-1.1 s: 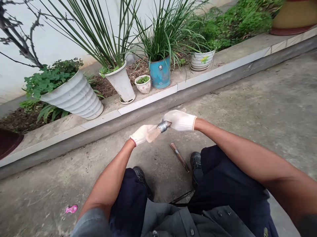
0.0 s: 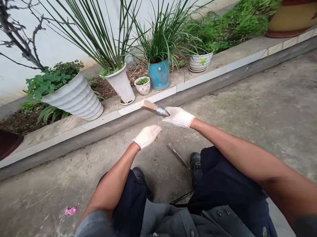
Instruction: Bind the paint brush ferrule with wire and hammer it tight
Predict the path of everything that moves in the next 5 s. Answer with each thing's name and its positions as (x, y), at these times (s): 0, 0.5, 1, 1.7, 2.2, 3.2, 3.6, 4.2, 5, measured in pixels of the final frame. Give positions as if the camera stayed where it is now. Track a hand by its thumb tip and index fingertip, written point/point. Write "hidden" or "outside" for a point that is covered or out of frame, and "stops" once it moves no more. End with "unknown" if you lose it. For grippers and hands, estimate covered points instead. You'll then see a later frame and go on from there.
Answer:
wooden stick with thick wire coil: (168, 115) (177, 121) (168, 115) (171, 134) (175, 112) (174, 114) (179, 125) (172, 121) (180, 141)
brown stick with thin wire wrap: (179, 156) (175, 158) (174, 156) (175, 148) (173, 147) (169, 143) (166, 140) (165, 137) (158, 136)
thin silver wire: (159, 120) (163, 131) (159, 122) (158, 130) (164, 123) (162, 124) (162, 130) (160, 125) (166, 138)
left hand: (161, 129)/(161, 134) (158, 132)/(157, 138) (160, 132)/(159, 139) (151, 127)/(151, 133) (164, 135)/(162, 142) (161, 135)/(160, 140) (155, 131)/(153, 136) (157, 129)/(156, 132) (158, 130)/(156, 134)
right hand: (163, 120)/(165, 117) (174, 123)/(176, 123) (164, 121)/(166, 118) (176, 134)/(174, 136) (174, 114)/(174, 113) (171, 117)/(171, 116) (177, 129)/(178, 128) (170, 128)/(171, 125) (176, 139)/(179, 136)

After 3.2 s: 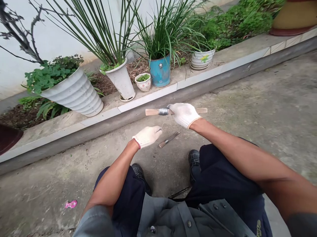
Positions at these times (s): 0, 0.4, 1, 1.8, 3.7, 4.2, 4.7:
wooden stick with thick wire coil: (174, 111) (179, 122) (172, 117) (180, 138) (177, 134) (177, 111) (177, 134)
brown stick with thin wire wrap: (169, 140) (166, 136) (165, 134) (158, 132) (149, 142) (146, 141) (143, 143)
thin silver wire: (162, 120) (161, 127) (160, 121) (166, 135) (162, 131) (162, 117) (164, 131)
left hand: (161, 131)/(160, 136) (155, 128)/(153, 132) (157, 125)/(156, 128) (158, 127)/(156, 130) (157, 126)/(157, 129) (158, 125)/(158, 128) (158, 127)/(158, 131)
right hand: (172, 114)/(171, 113) (177, 126)/(178, 125) (170, 125)/(171, 122) (175, 135)/(179, 133) (178, 138)/(180, 134) (173, 116)/(175, 113) (183, 138)/(182, 136)

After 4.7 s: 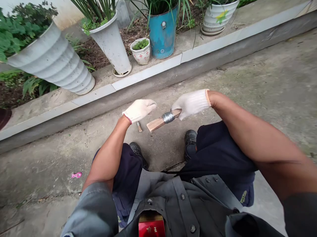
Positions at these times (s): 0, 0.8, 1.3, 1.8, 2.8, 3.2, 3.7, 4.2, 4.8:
wooden stick with thick wire coil: (176, 113) (179, 107) (172, 83) (180, 108) (174, 94) (171, 88) (176, 114) (173, 89) (173, 112)
brown stick with thin wire wrap: (138, 124) (136, 127) (136, 128) (134, 131) (137, 135) (138, 136) (139, 141) (142, 141) (143, 141)
thin silver wire: (161, 110) (161, 105) (158, 90) (163, 109) (163, 111) (159, 96) (161, 112) (160, 98) (161, 111)
right hand: (182, 118)/(181, 116) (183, 110)/(181, 110) (168, 91)/(172, 90) (183, 112)/(182, 112) unknown

